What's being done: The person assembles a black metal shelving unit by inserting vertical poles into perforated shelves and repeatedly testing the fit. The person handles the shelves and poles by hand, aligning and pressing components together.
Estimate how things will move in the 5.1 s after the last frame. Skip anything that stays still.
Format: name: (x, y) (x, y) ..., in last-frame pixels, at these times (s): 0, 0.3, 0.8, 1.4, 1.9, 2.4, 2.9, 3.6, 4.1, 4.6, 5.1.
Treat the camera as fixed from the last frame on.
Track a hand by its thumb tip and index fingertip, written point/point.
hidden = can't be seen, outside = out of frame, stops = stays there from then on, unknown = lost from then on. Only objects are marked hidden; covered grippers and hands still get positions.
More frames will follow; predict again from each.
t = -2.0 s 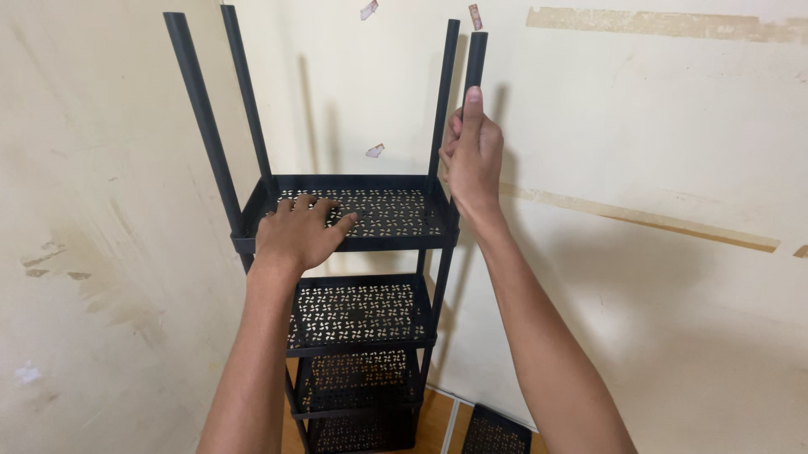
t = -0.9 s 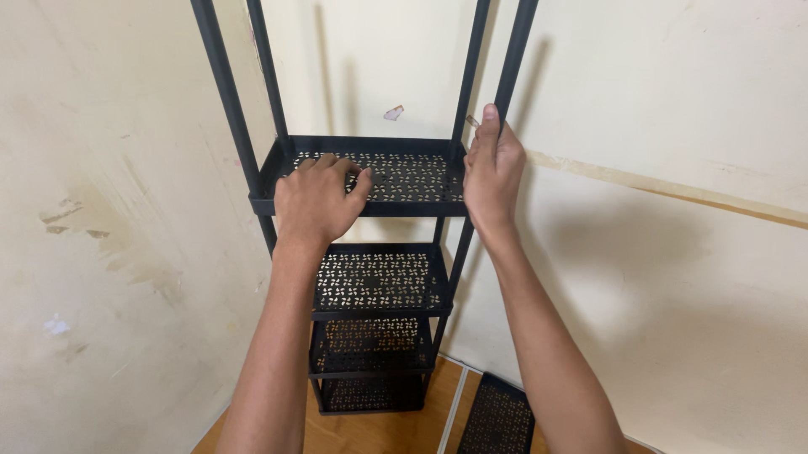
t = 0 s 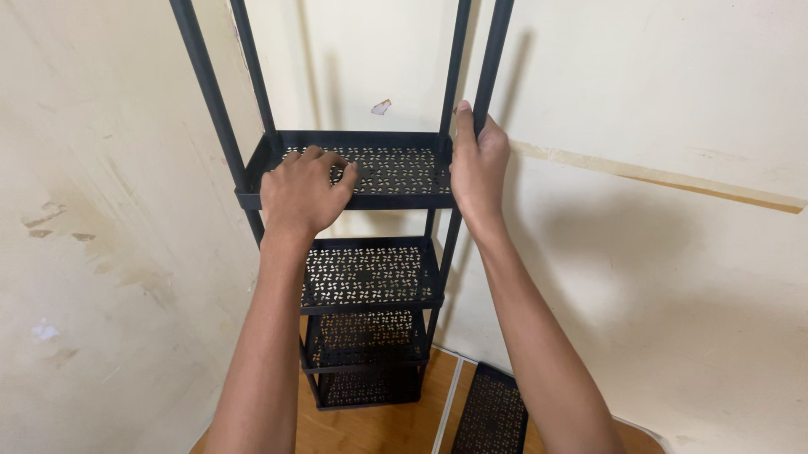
black tiered shelving unit: (362, 221) (360, 223) (360, 224) (352, 221) (353, 218) (348, 216) (344, 212) (349, 222) (360, 244) (391, 263) (423, 271)
left hand: (348, 166)/(337, 172) (349, 167)/(337, 173) (348, 167)/(336, 158) (235, 89)/(238, 133) (213, 49)/(227, 87) (193, 31)/(215, 81) (174, 16)/(219, 54) (169, 41)/(194, 59) (213, 117)/(197, 95) (340, 202)/(313, 186) (421, 150)/(423, 164)
right hand: (462, 109)/(454, 142) (456, 108)/(476, 141) (386, 149)/(390, 134) (354, 178)/(364, 170) (356, 179)/(365, 172) (352, 180)/(363, 171) (352, 180)/(365, 169) (596, 120)/(574, 123) (472, 124)/(451, 129) (480, 143)/(462, 141) (478, 138)/(464, 141)

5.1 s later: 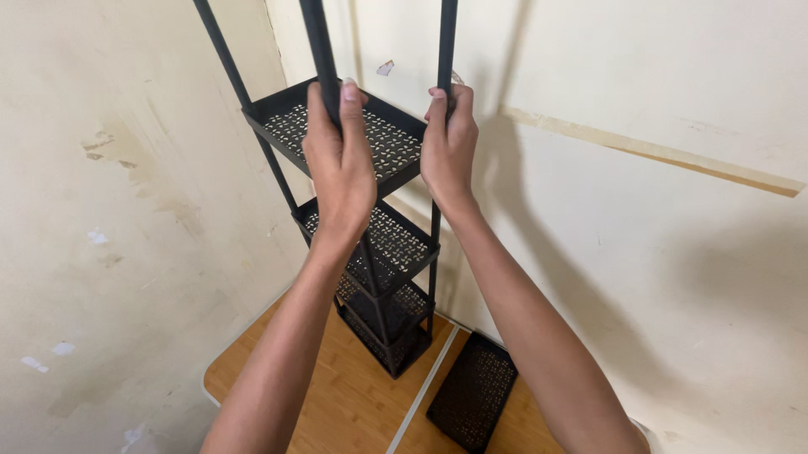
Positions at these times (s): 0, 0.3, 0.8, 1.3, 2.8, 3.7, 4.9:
black tiered shelving unit: (366, 214) (369, 198) (371, 203) (363, 203) (364, 249) (389, 247) (348, 194)
left hand: (347, 91)/(363, 108) (290, 53)/(308, 88) (279, 75)/(302, 130) (276, 83)/(299, 135) (248, 247)/(246, 218) (251, 234)/(260, 210) (258, 115)/(301, 96)
right hand: (443, 93)/(435, 95) (425, 83)/(413, 92) (426, 82)/(418, 127) (430, 82)/(430, 128) (437, 143)/(441, 119) (479, 189)/(477, 189) (459, 186)/(454, 176)

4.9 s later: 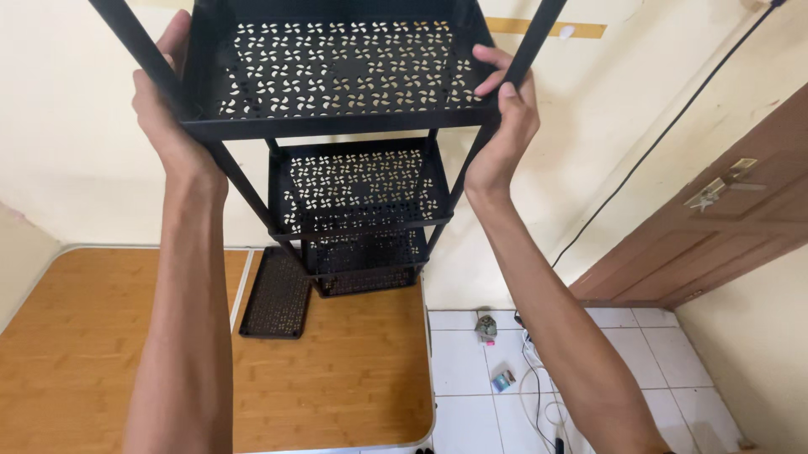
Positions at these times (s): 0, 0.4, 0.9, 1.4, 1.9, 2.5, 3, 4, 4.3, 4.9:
black tiered shelving unit: (347, 145) (346, 144) (345, 132) (358, 121) (338, 127) (332, 107) (327, 125) (311, 105) (312, 107) (308, 115)
left hand: (135, 66)/(183, 17) (138, 51)/(204, 16) (153, 31)/(228, 34) outside/(249, 32) outside outside outside outside outside outside
right hand: (507, 90)/(481, 81) (491, 101)/(465, 82) (485, 77)/(457, 60) (511, 53)/(487, 47) outside outside outside outside outside outside

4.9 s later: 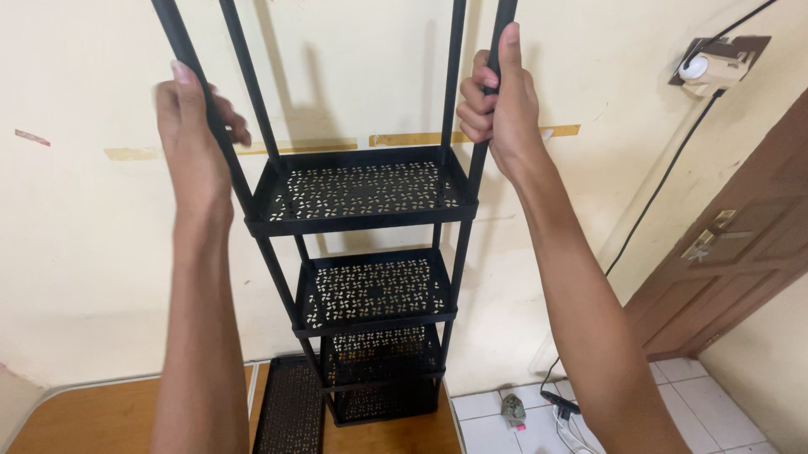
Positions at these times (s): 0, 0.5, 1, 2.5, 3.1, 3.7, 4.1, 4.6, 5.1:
left hand: (183, 75)/(214, 115) (405, 185)/(378, 168) (406, 196)/(378, 179) (397, 193)/(374, 174) (394, 197)/(371, 177) (394, 192)/(371, 176) (394, 191)/(369, 179) (395, 190)/(372, 177) (399, 189)/(376, 181)
right hand: (523, 30)/(499, 89) (489, 80)/(455, 80) (476, 108)/(475, 153) (449, 39)/(480, 85) outside/(460, 27) (446, 104)/(444, 142) (444, 111)/(453, 143) (451, 123)/(475, 155) (479, 62)/(467, 102)

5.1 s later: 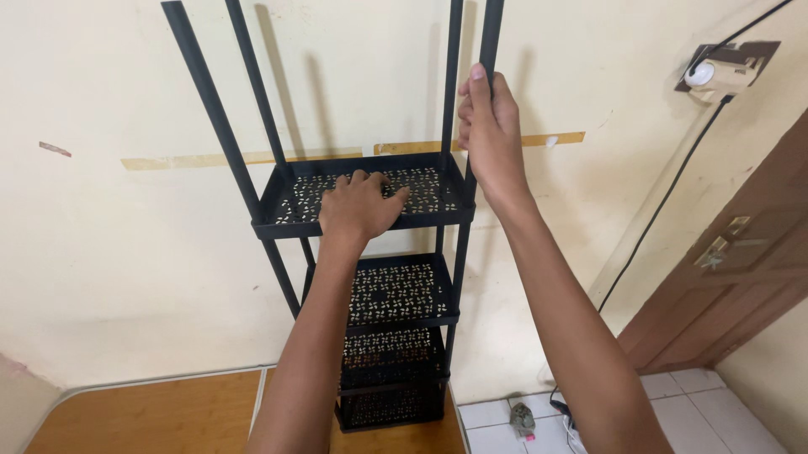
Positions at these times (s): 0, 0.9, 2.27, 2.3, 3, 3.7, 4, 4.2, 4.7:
right hand: (479, 69)/(468, 106) (504, 55)/(490, 109) (495, 61)/(465, 103) (494, 64)/(459, 101) (447, 114)/(475, 153) outside/(455, 51) outside/(468, 60) outside/(479, 51) (474, 77)/(446, 106)

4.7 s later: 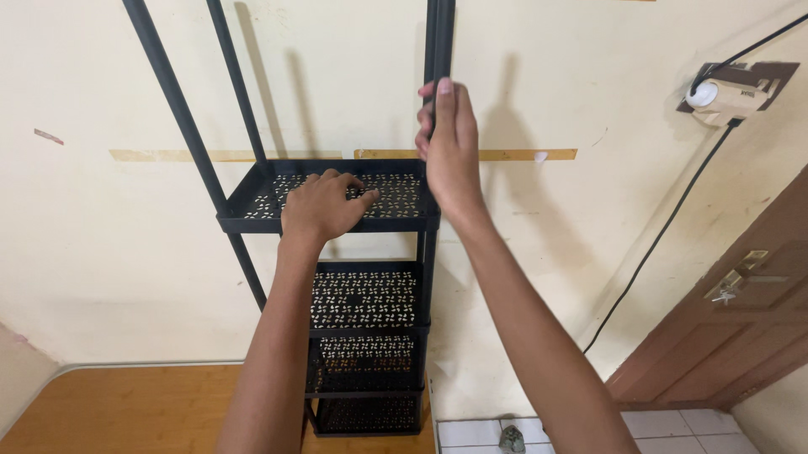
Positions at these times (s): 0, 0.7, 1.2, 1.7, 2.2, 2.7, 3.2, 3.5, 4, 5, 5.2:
black tiered shelving unit: (347, 246) (350, 245) (357, 244) (359, 244) (361, 239) (361, 238) (362, 237) (360, 238) (363, 238) (361, 243) (358, 243)
left hand: (375, 195)/(356, 189) (375, 182)/(365, 181) (256, 128)/(195, 107) (217, 90)/(224, 150) (239, 97)/(235, 149) (221, 78)/(247, 117) (218, 73)/(223, 81) (220, 60)/(227, 114) (229, 90)/(245, 113) (231, 104)/(247, 143) (232, 112)/(246, 160)
right hand: (442, 82)/(419, 110) (464, 89)/(442, 117) (353, 176)/(360, 163) (358, 192)/(370, 190) stops

